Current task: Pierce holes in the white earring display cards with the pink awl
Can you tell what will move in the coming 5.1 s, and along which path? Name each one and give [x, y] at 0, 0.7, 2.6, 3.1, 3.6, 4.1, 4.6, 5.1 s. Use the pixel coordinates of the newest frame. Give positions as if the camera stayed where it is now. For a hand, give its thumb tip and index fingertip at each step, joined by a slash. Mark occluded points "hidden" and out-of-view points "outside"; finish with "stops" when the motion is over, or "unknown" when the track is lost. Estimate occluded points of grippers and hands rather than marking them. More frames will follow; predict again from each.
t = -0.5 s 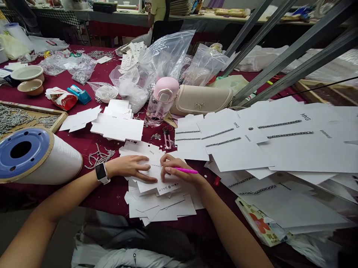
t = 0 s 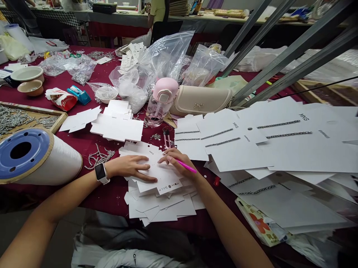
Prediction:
pink awl: [186, 166] [189, 166] hidden hidden [263, 263] [176, 145] [177, 155] [180, 157]
white earring display card: [161, 171] [161, 171] [153, 149] stops
white earring display card: [117, 127] [117, 127] [121, 130] [138, 138] [144, 144] [158, 155] [157, 174] [150, 178]
left hand: [138, 166]/[155, 180] [140, 167]/[155, 180] [125, 140]/[128, 131] [130, 144]/[144, 140] [135, 152]/[149, 153] [137, 186]/[153, 181] [147, 165]/[136, 168] [144, 163]/[142, 164]
right hand: [167, 157]/[160, 166] [169, 165]/[177, 178] unknown

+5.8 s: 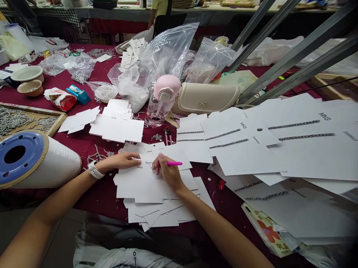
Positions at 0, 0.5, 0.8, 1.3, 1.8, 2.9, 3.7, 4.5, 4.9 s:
pink awl: [172, 163] [179, 163] [177, 164] [176, 164] [179, 166] [173, 170] [175, 176] [172, 172] [180, 161]
right hand: [160, 153]/[157, 168] [164, 151]/[161, 166] [163, 152]/[160, 168] [160, 153]/[160, 169] [162, 155]/[162, 172] [155, 161]/[160, 177] [156, 166]/[160, 181] [153, 165]/[159, 179] [164, 153]/[167, 172]

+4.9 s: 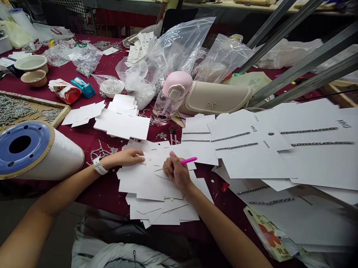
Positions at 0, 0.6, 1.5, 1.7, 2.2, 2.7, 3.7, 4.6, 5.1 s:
pink awl: [187, 161] [187, 164] [190, 169] [201, 172] [179, 168] [178, 170] [181, 180] [195, 170] [189, 167]
white earring display card: [150, 180] [150, 180] [150, 179] [151, 179] [150, 178] [149, 178] [150, 180] [158, 155] [155, 155]
left hand: [147, 159]/[142, 163] [147, 159]/[143, 163] [149, 159]/[143, 163] [148, 160]/[142, 163] [148, 159]/[143, 163] [148, 159]/[143, 163] [149, 159]/[145, 163] [144, 154]/[151, 152] [152, 160]/[151, 162]
right hand: [170, 152]/[172, 171] [165, 154]/[173, 175] [167, 156]/[175, 175] [176, 157]/[181, 178] [159, 155]/[164, 176] [157, 156]/[162, 176] [163, 164]/[166, 182] [176, 156]/[176, 174] [171, 153]/[170, 171]

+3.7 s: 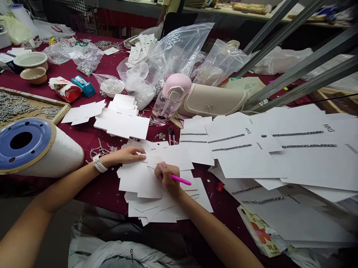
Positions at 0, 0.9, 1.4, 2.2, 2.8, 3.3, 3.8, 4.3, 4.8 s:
pink awl: [179, 179] [192, 169] [187, 166] [183, 169] [185, 167] [195, 170] [192, 163] [187, 166] [193, 164]
white earring display card: [149, 178] [158, 154] [154, 155] stops
left hand: [148, 157]/[144, 162] [144, 152]/[151, 151] [151, 159]/[150, 161] [151, 159]/[148, 160] [151, 159]/[149, 160] [150, 160]/[149, 157] [150, 159]/[146, 163] [151, 159]/[150, 161] [151, 159]/[151, 159]
right hand: [162, 163]/[164, 180] [175, 155]/[174, 173] [170, 152]/[168, 170] [167, 154]/[167, 171] [168, 153]/[169, 169] [176, 154]/[175, 171] [171, 153]/[176, 168] [167, 155]/[171, 171] [172, 156]/[179, 170]

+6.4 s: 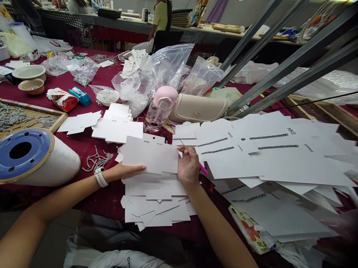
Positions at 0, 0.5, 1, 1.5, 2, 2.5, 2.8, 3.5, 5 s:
pink awl: [201, 167] [204, 168] [209, 170] [202, 174] [165, 188] [165, 184] [165, 184] [160, 188] [205, 158]
white earring display card: [152, 156] [152, 156] [152, 153] [155, 175] [146, 184] [145, 183] [146, 183] [145, 182] [160, 162]
left hand: [146, 167]/[147, 159] [147, 167]/[147, 159] [145, 165]/[145, 159] [137, 174]/[137, 175] [139, 176]/[138, 176] [139, 174]/[139, 175] [140, 176]/[140, 175] [140, 175]/[139, 176] [147, 171]/[147, 179]
right hand: [190, 148]/[187, 155] [192, 150]/[190, 155] [196, 149]/[193, 155] [183, 158]/[173, 159] [149, 175]/[148, 175] [149, 174]/[149, 173] [150, 171]/[150, 171] [148, 173]/[146, 173] [195, 146]/[194, 150]

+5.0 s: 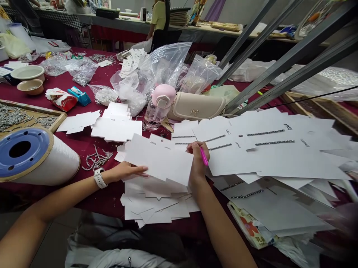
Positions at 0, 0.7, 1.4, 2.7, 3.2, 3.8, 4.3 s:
pink awl: [203, 156] [202, 156] [180, 158] [168, 144] [162, 143] [160, 145] [165, 145]
white earring display card: [159, 160] [166, 165] stops
white earring display card: [116, 129] [117, 129] [141, 146] [134, 140] stops
left hand: [146, 169]/[146, 177] [126, 144]/[126, 130] [137, 161]/[146, 158] [135, 145]/[138, 147] [136, 145]/[138, 145] [135, 146]/[138, 147] [137, 147]/[137, 149]
right hand: [193, 143]/[193, 148] [191, 145]/[189, 147] [163, 154]/[173, 154] [159, 127]/[152, 143] [153, 129]/[147, 143] [152, 131]/[147, 145] [156, 130]/[149, 145]

